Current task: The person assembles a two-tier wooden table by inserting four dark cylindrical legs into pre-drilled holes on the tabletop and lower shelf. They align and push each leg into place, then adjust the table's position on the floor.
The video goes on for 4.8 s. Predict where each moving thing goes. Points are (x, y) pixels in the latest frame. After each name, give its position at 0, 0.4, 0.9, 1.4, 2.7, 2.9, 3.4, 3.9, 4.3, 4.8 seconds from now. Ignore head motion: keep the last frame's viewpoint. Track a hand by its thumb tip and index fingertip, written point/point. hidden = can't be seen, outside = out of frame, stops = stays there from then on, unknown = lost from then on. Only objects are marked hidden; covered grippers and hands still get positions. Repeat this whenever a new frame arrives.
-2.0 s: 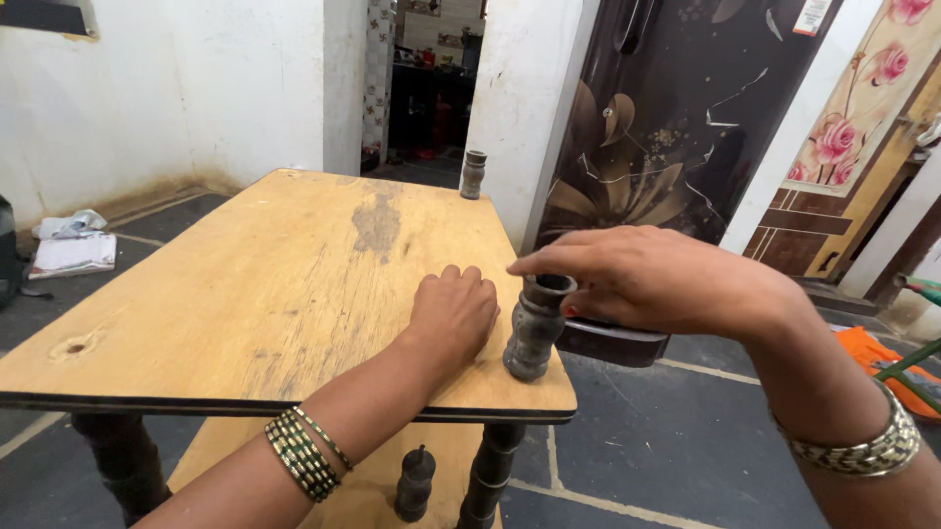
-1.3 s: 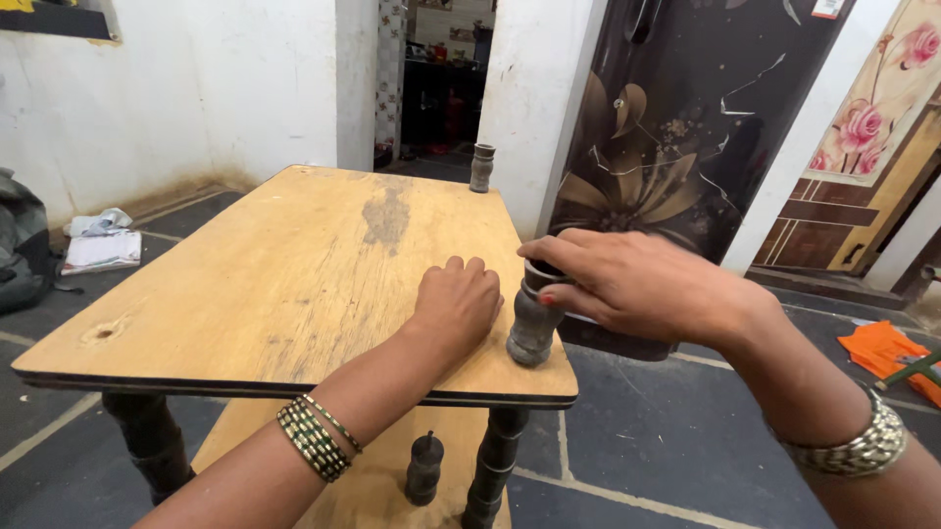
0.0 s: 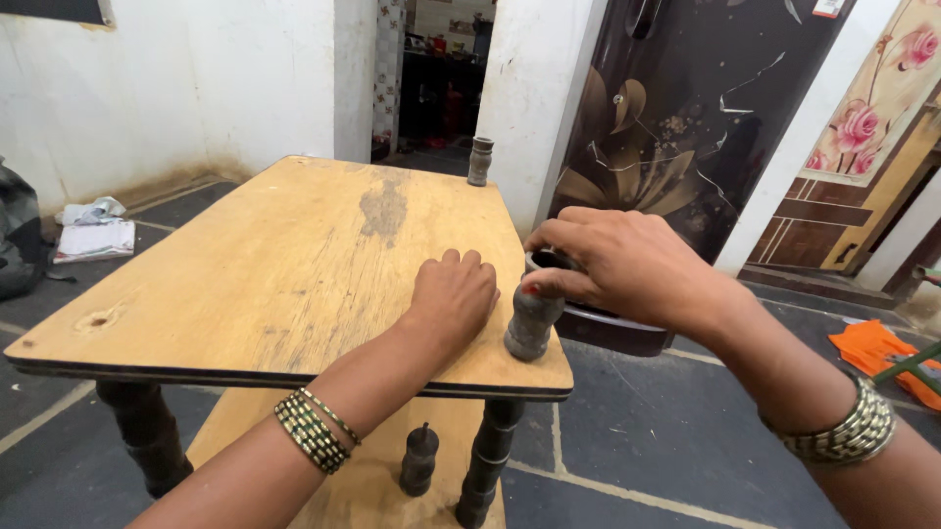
three-tier wooden table with dark legs: (328, 288) (328, 288) (328, 288) (328, 288) (349, 311) (358, 320) (369, 346) (348, 356) (310, 371) (310, 364)
short dark cylindrical leg: (535, 309) (540, 305) (540, 305) (540, 305) (552, 304) (581, 294) (606, 260) (611, 260) (599, 262) (595, 261)
short dark cylindrical leg: (419, 460) (419, 460) (419, 460) (421, 474) (523, 475) (546, 462) (578, 408) (599, 432) (476, 521) (475, 491)
left hand: (496, 296)/(479, 286) (492, 293)/(478, 290) (479, 292)/(475, 297) (485, 281)/(466, 283) (184, 403)/(163, 403) (213, 437)/(181, 437) (336, 521)/(294, 506) outside/(364, 476) outside/(366, 448) (372, 525)/(354, 433)
right hand: (523, 290)/(534, 242) (576, 386)/(603, 340) (405, 522)/(428, 455) (407, 487)/(441, 442) (481, 467)/(540, 445) (505, 449)/(562, 432) (546, 401)/(591, 385) (561, 408)/(608, 398) (435, 484)/(490, 454) (437, 458)/(494, 430)

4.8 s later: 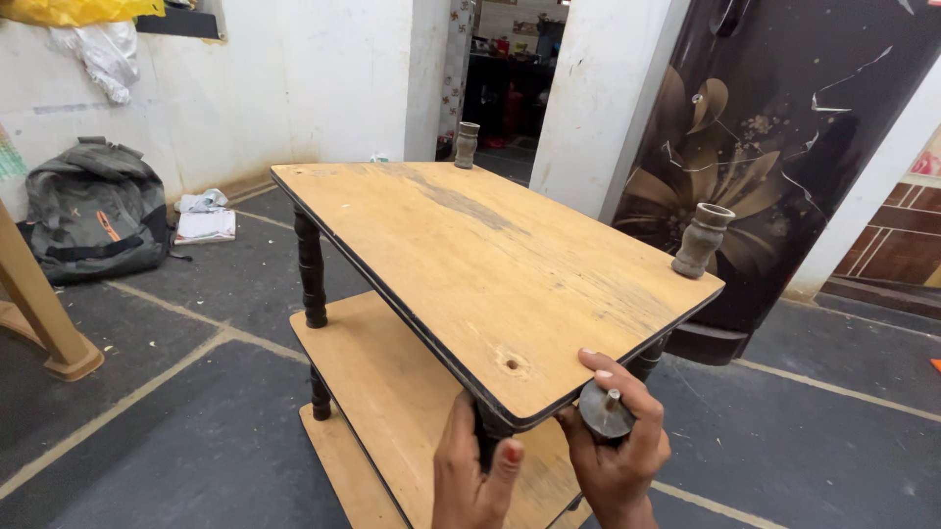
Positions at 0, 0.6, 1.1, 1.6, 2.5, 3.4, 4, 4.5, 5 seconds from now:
three-tier wooden table with dark legs: (478, 304) (490, 304) (513, 302) (494, 296) stops
short dark cylindrical leg: (606, 411) (609, 409) (637, 399) (593, 336) (550, 344) (539, 318) (540, 347) (532, 358) (548, 350)
left hand: (512, 437)/(479, 377) (518, 431)/(463, 356) (527, 421)/(460, 360) (525, 413)/(462, 365) (523, 422)/(461, 367) (502, 407)/(472, 365) (499, 425)/(462, 386) (506, 453)/(432, 402) (507, 447)/(482, 415)
right hand: (554, 400)/(606, 379) (555, 402)/(610, 376) (589, 422)/(632, 354) (579, 364)/(547, 313) (539, 358)/(510, 333) (496, 296)/(527, 280) (495, 308)/(542, 299) (456, 321)/(542, 311) (540, 350)/(530, 288)

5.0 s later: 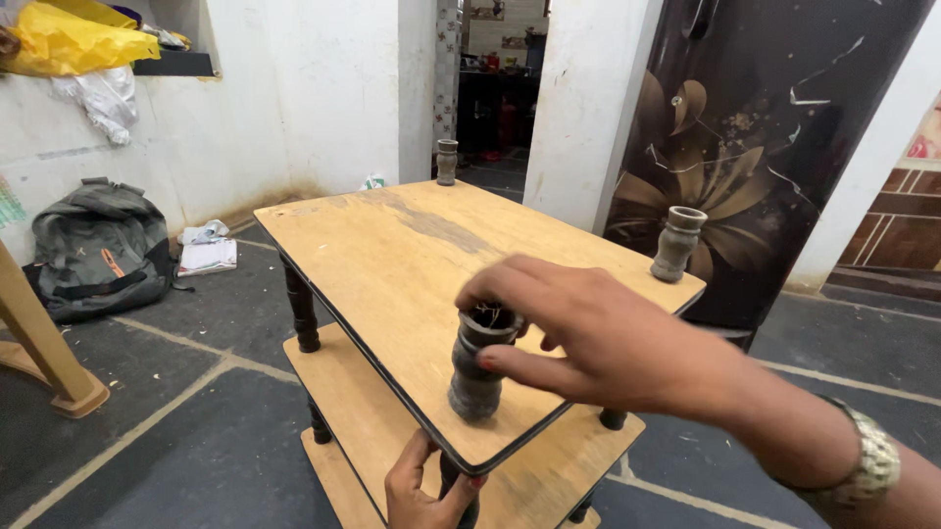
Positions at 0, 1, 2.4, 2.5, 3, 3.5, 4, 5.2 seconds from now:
left hand: (482, 460)/(460, 429) (490, 488)/(440, 422) stops
right hand: (475, 361)/(467, 302) (504, 354)/(450, 305) (488, 365)/(431, 281) (498, 355)/(448, 294) (487, 359)/(448, 278) (482, 361)/(447, 271) (498, 362)/(463, 296) (479, 359)/(456, 233)

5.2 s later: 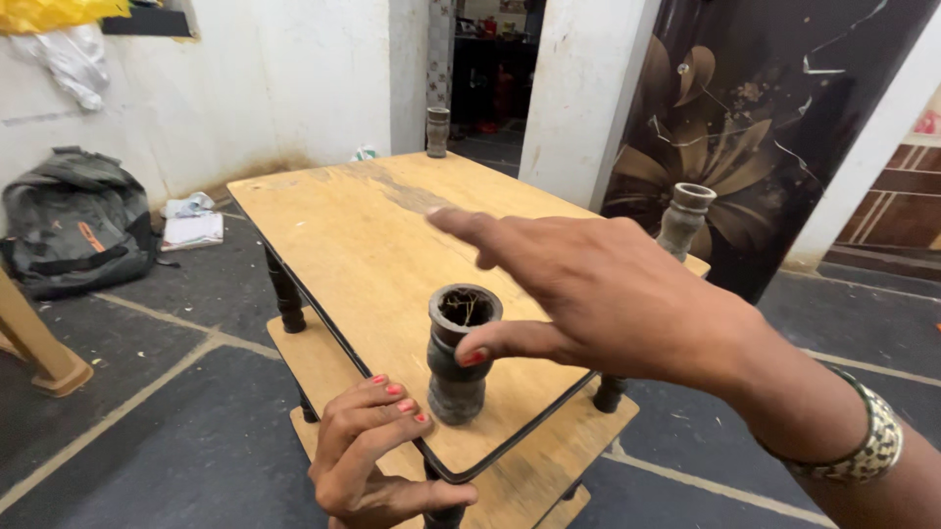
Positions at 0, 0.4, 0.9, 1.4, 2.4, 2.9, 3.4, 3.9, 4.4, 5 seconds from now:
three-tier wooden table with dark legs: (437, 291) (437, 291) (444, 294) (461, 288) (494, 253) (529, 254) (490, 241) (473, 251) (483, 261) (503, 267)
short dark cylindrical leg: (682, 220) (682, 220) (673, 225) (674, 227) (645, 186) (641, 168) (638, 154) (636, 156) (640, 155) (652, 160)
short dark cylindrical leg: (462, 356) (462, 353) (463, 349) (463, 348) (569, 263) (648, 237) (661, 229) (662, 234) (662, 231) (671, 236)
left hand: (483, 488)/(421, 418) (479, 487)/(420, 420) (449, 471)/(411, 390) (435, 454)/(415, 355) (559, 348)/(515, 288) (641, 302)/(587, 261) (652, 295)/(602, 248) (652, 300)/(603, 253) (637, 303)/(608, 256) (593, 315)/(602, 267)
right hand: (465, 363)/(440, 213) (583, 400)/(598, 301) (570, 391)/(584, 320) (572, 393)/(587, 316) (624, 297)/(614, 244) (648, 303)/(662, 260) (626, 381)/(619, 365) (575, 375)/(605, 373) (574, 377)/(603, 371) (585, 384)/(604, 379)

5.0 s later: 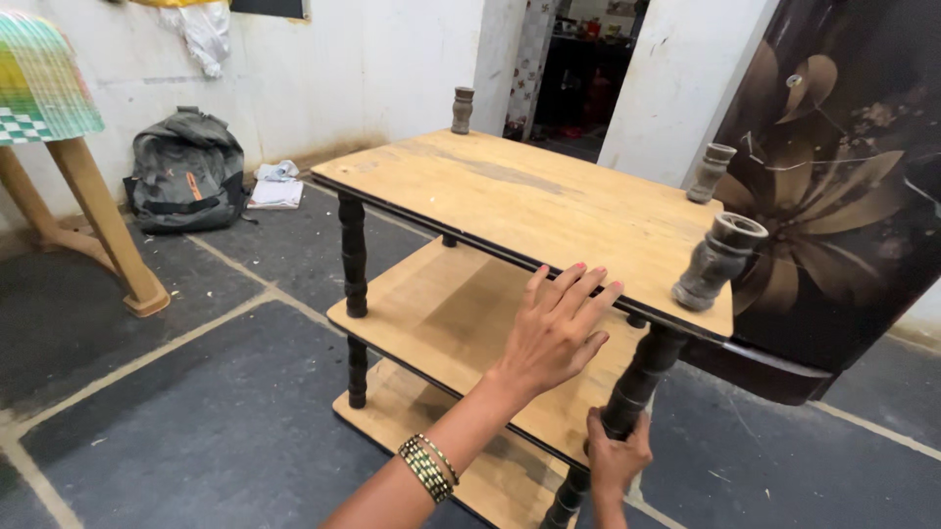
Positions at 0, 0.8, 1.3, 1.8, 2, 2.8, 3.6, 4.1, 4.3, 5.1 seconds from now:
three-tier wooden table with dark legs: (515, 264) (569, 285) (562, 282) (553, 277) (568, 278) (555, 280) (543, 290) (551, 288) stops
short dark cylindrical leg: (709, 173) (715, 165) (708, 165) (708, 163) (704, 160) (697, 160) (664, 158) stops
short dark cylindrical leg: (716, 263) (888, 276) (874, 278) (886, 276) (879, 270) (859, 264) stops
left hand: (603, 334)/(619, 282) (400, 377)/(361, 328) (418, 378)/(395, 364) (422, 369)/(400, 359) (424, 375)/(402, 370) (420, 391)/(399, 378) (421, 409)/(412, 383) (424, 405)/(421, 398) (425, 404)/(421, 394) (418, 388)/(403, 378)
right hand: (596, 410)/(618, 408) (705, 416)/(731, 418) (706, 415)/(735, 416) (707, 405)/(737, 408) (708, 401)/(736, 404) (649, 474)/(694, 453) (362, 345)/(381, 348) (369, 356)/(381, 358) (370, 358)/(381, 358) (364, 362)/(381, 355)

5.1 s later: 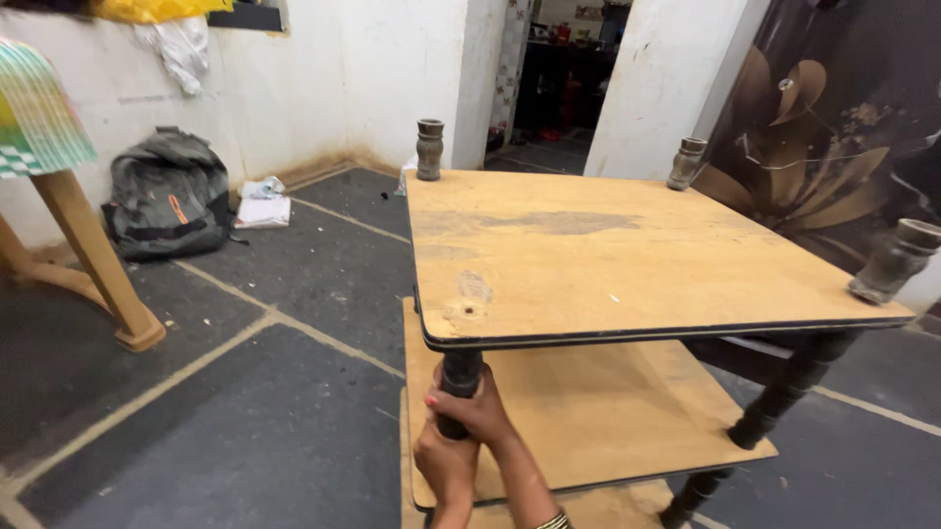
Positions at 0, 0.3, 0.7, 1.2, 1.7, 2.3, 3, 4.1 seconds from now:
three-tier wooden table with dark legs: (603, 301) (591, 300) (581, 297) (580, 296) (583, 300) (582, 298) (581, 299) (593, 297)
left hand: (466, 412)/(448, 402) (462, 409)/(449, 397) (462, 411)/(444, 394) (472, 443)/(468, 436) (468, 434)/(461, 437) (465, 426)/(450, 419) (463, 449)/(457, 430) (464, 443)/(458, 427)
right hand: (424, 392)/(438, 383) (419, 376)/(441, 385) (420, 390)/(435, 385) (425, 408)/(435, 387) (423, 387)/(442, 386) (431, 417)/(435, 392) (425, 407)/(436, 394) (427, 380)/(446, 377)

